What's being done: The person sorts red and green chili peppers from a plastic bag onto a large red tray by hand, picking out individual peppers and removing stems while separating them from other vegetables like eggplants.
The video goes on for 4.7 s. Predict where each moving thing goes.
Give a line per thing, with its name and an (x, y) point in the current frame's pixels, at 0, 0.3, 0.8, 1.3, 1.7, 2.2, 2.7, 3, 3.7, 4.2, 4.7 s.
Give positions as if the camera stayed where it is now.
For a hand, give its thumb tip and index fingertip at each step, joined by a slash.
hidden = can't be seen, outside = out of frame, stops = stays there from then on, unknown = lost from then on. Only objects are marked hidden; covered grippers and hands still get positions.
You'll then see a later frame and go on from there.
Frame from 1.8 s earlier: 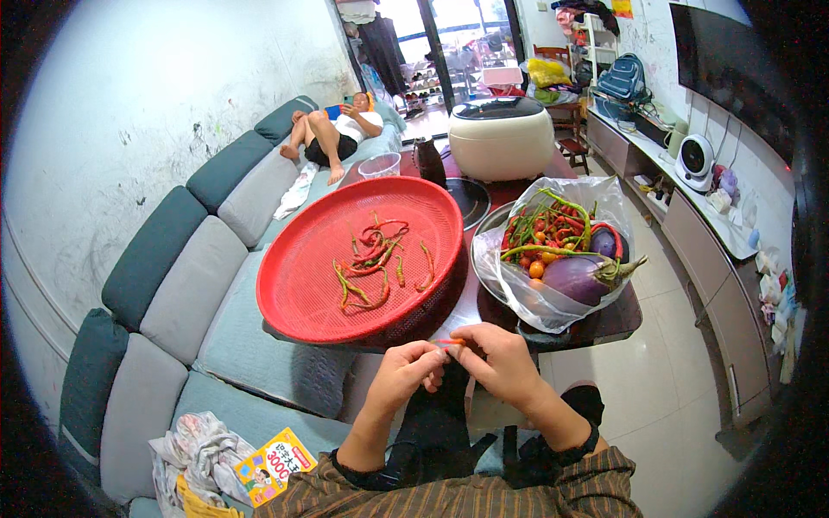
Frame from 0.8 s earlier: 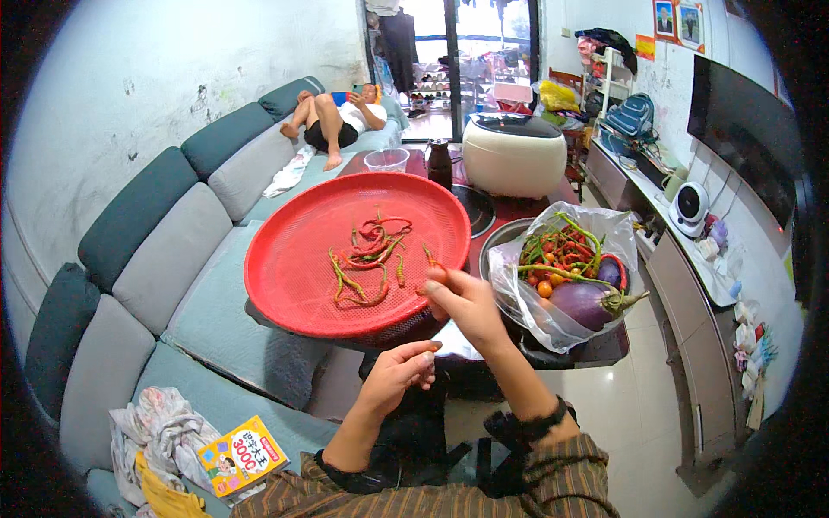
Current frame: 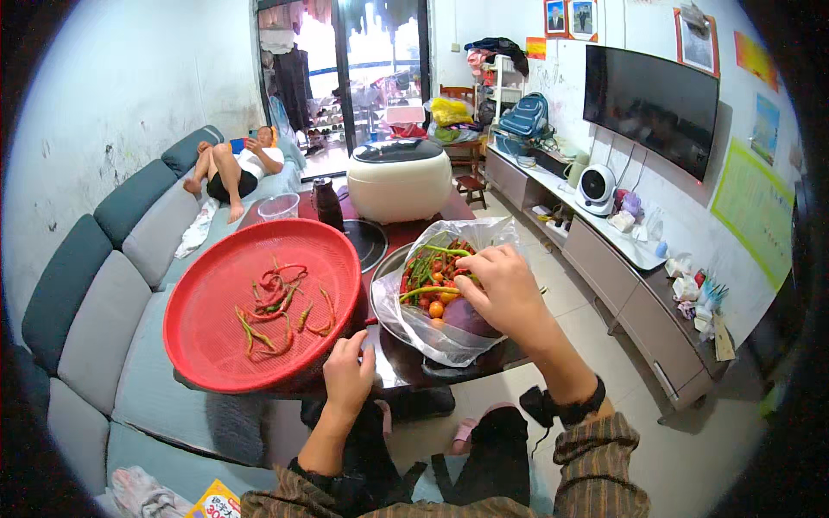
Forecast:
clear plastic bag of vegetables: (447, 291) (447, 291) (447, 291) (447, 291) (465, 278) (453, 286) (453, 298) (452, 293) stops
bunch of long-stemmed red chili peppers: hidden hidden hidden hidden hidden hidden hidden (414, 277) (467, 255) (467, 258) (466, 269)
long curved green chili pepper: (447, 251) (445, 255) (442, 259) (446, 254) (418, 265) hidden hidden hidden (460, 274) (465, 279) (470, 276)
left hand: (373, 346)/(364, 331) (437, 318)/(436, 304) (402, 276)/(393, 276) (409, 257)/(403, 253) (411, 272)/(404, 268) (404, 289)/(391, 254) (412, 336)/(383, 289) (403, 321)/(384, 292) (386, 302)/(384, 289) (358, 253)/(355, 250) (330, 235)/(322, 234)
right hand: (462, 277)/(466, 266) (457, 278)/(466, 280) (463, 288)/(472, 287) (469, 291)/(477, 289) (433, 271)/(435, 261) (436, 264)/(438, 247) (382, 273)/(404, 277) (404, 266)/(415, 267) (487, 237)/(482, 240) (487, 240)/(483, 243) (481, 270)/(478, 261)

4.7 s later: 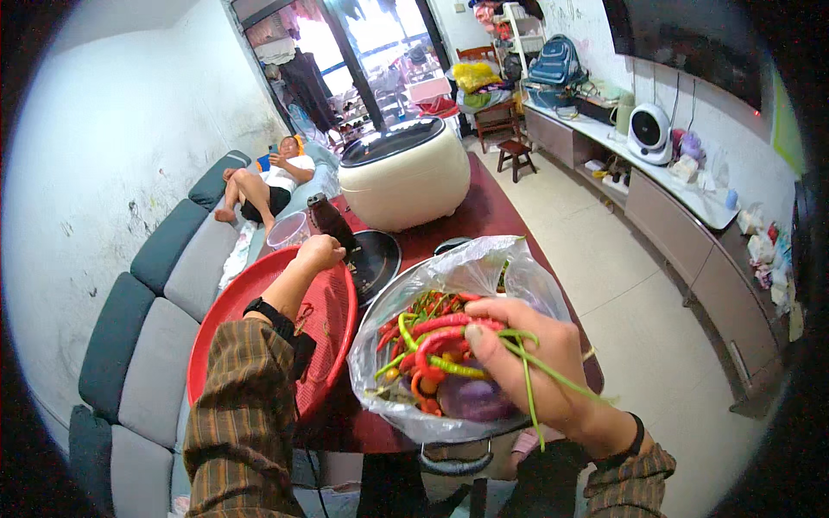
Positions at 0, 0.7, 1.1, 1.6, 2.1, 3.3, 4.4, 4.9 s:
bunch of long-stemmed red chili peppers: (456, 329) (461, 333) (466, 323) (469, 298) (439, 289) (402, 273) (366, 253) (353, 265)
long curved green chili pepper: (440, 364) (446, 335) (450, 357) (464, 350) (456, 350) (407, 399) stops
thin wavy red chili pepper: hidden hidden hidden hidden hidden outside (373, 514) (376, 349)
left hand: (344, 252)/(337, 252) (345, 258)/(338, 257) (392, 247)/(391, 237) (410, 293)/(419, 277) (424, 309)/(422, 300) (392, 301)/(400, 300) (353, 284)/(368, 280) (342, 294)/(359, 290)
right hand: (477, 333)/(480, 309) (488, 349)/(493, 320) (491, 323)/(493, 304) (499, 276)/(485, 270) (454, 259)/(447, 280) (471, 381)/(479, 355) (398, 485)/(408, 468) (387, 339)/(413, 331)

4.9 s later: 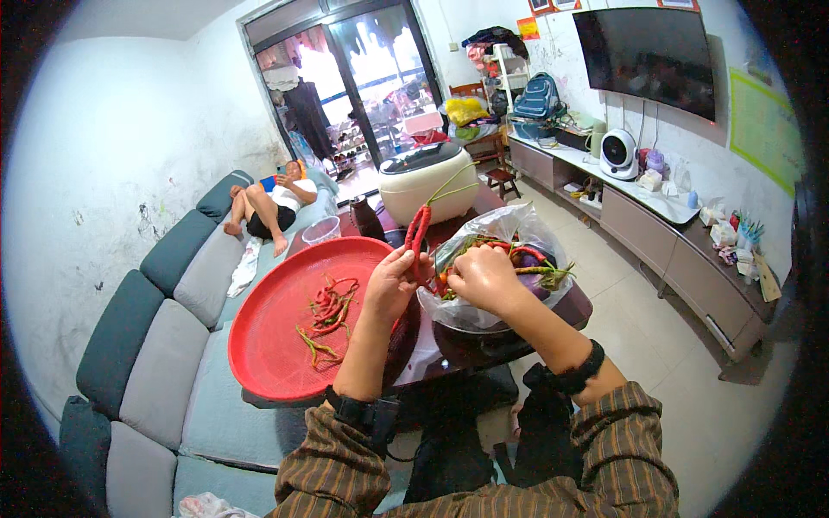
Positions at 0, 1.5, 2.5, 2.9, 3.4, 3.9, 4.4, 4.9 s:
bunch of long-stemmed red chili peppers: (417, 231) (425, 208) hidden hidden hidden hidden hidden hidden
slender red chili pepper: hidden hidden hidden (438, 274) (392, 269) (352, 308) hidden hidden
left hand: (408, 252)/(419, 249) (413, 240)/(424, 229) (427, 279)/(426, 266) (447, 281)/(442, 269) (381, 266)/(392, 265) (361, 295)/(360, 279) (431, 308)/(430, 305) (455, 283)/(446, 282)
right hand: (446, 277)/(461, 274) (417, 226)/(420, 223) (440, 282)/(440, 279) (476, 235)/(477, 239) (475, 253)/(473, 248) (455, 268)/(457, 267) (438, 287)/(448, 278) (486, 250)/(491, 245)

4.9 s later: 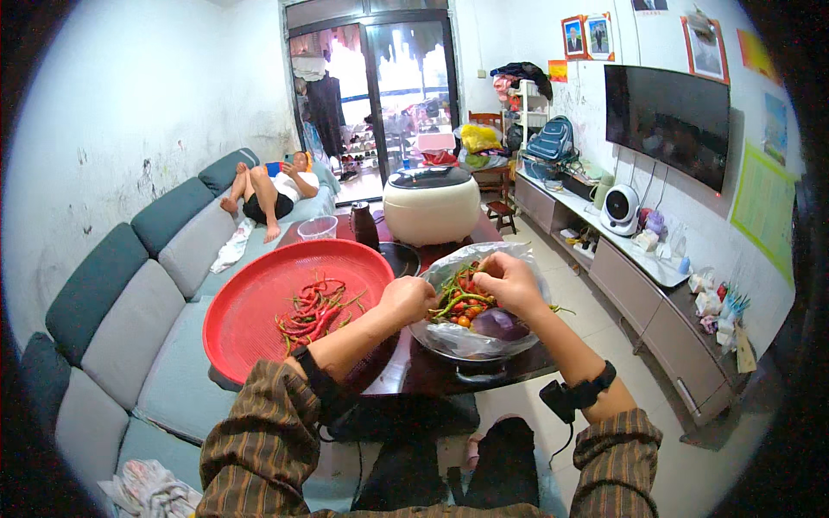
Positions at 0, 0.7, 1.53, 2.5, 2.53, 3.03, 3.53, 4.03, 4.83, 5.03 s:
clear plastic bag of vegetables: (477, 303) (477, 303) (477, 303) (476, 303) (478, 302) (492, 293) (487, 303) (483, 310) (482, 302) (477, 322)
curled red chili pepper: hidden hidden hidden (502, 273) (504, 273) (361, 264) hidden hidden hidden hidden
left hand: (440, 305)/(431, 302) (430, 309)/(432, 303) (439, 305)/(431, 304) (436, 300)/(434, 297) (436, 301)/(435, 296) (434, 307)/(438, 298) (435, 310)/(435, 294) (443, 282)/(451, 253) (477, 230)/(469, 251) (475, 258)/(459, 265)
right hand: (477, 279)/(482, 275) (461, 299)/(474, 298) (473, 290)/(474, 285) (496, 272)/(491, 268) (497, 272)/(493, 269) (362, 254)/(367, 239) (522, 279)/(526, 267) (522, 267)/(527, 268) (514, 239)/(515, 257) (507, 267)/(515, 283)

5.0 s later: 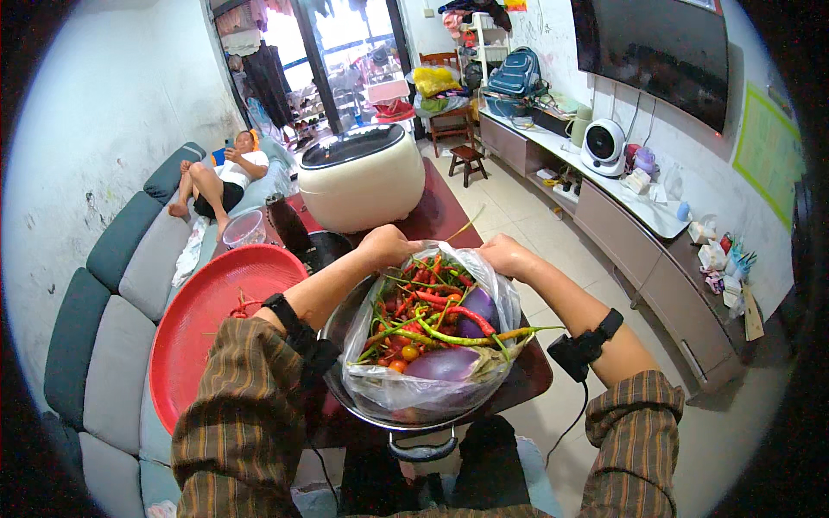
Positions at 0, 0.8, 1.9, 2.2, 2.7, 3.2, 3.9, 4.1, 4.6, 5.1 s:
clear plastic bag of vegetables: (433, 330) (431, 316) (426, 334) (425, 351) (426, 354) (419, 355) stops
small dark purple eggplant: (477, 315) (477, 315) (477, 315) (477, 315) (477, 315) (480, 328) (484, 346) (478, 351) (479, 355) (478, 362)
left hand: (422, 245)/(405, 254) (438, 271)/(430, 248) (404, 413)/(422, 368) (372, 419)/(387, 388) (366, 388)/(394, 358) (406, 317)/(412, 304) (459, 335)/(435, 322) (456, 334)/(430, 326) (387, 316)/(375, 309) (276, 295)/(289, 299)
right hand: (467, 251)/(481, 269) (479, 207)/(469, 222) (448, 298)/(450, 282) (449, 318)/(454, 303) (460, 320)/(459, 307) (442, 327)/(443, 315) (488, 359)/(478, 311) (493, 389)/(470, 323) (503, 379)/(475, 326) (503, 383)/(460, 337)

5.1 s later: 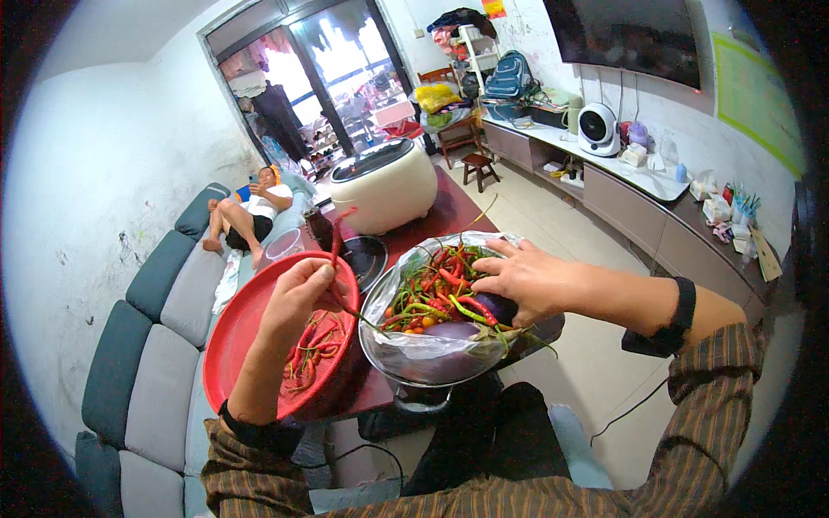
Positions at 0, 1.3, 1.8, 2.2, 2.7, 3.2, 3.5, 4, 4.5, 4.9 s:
small dark purple eggplant: (496, 307) (478, 182) (499, 168) (495, 216) (476, 233) hidden hidden hidden hidden (489, 229)
large purple eggplant with a pale patch: (453, 338) (453, 338) (453, 338) (453, 338) (453, 338) (453, 338) (445, 352) (451, 348) (466, 222) (525, 164)
left hand: (328, 265)/(338, 270) (299, 332)/(297, 320) (383, 316)/(392, 302) (381, 325)/(387, 311) (423, 402)/(438, 367) (435, 377)/(436, 352) (424, 410)/(425, 398) (407, 380)/(398, 366) (407, 370)/(416, 350) (403, 366)/(408, 355)
right hand: (520, 322)/(478, 288) (494, 161)/(468, 177) (528, 139)/(489, 156) (494, 195)/(504, 212) (473, 229)/(492, 233) (512, 199)/(515, 193) (458, 343)/(472, 320) (472, 372)/(455, 315) (503, 213)/(475, 211) (548, 154)/(528, 164)

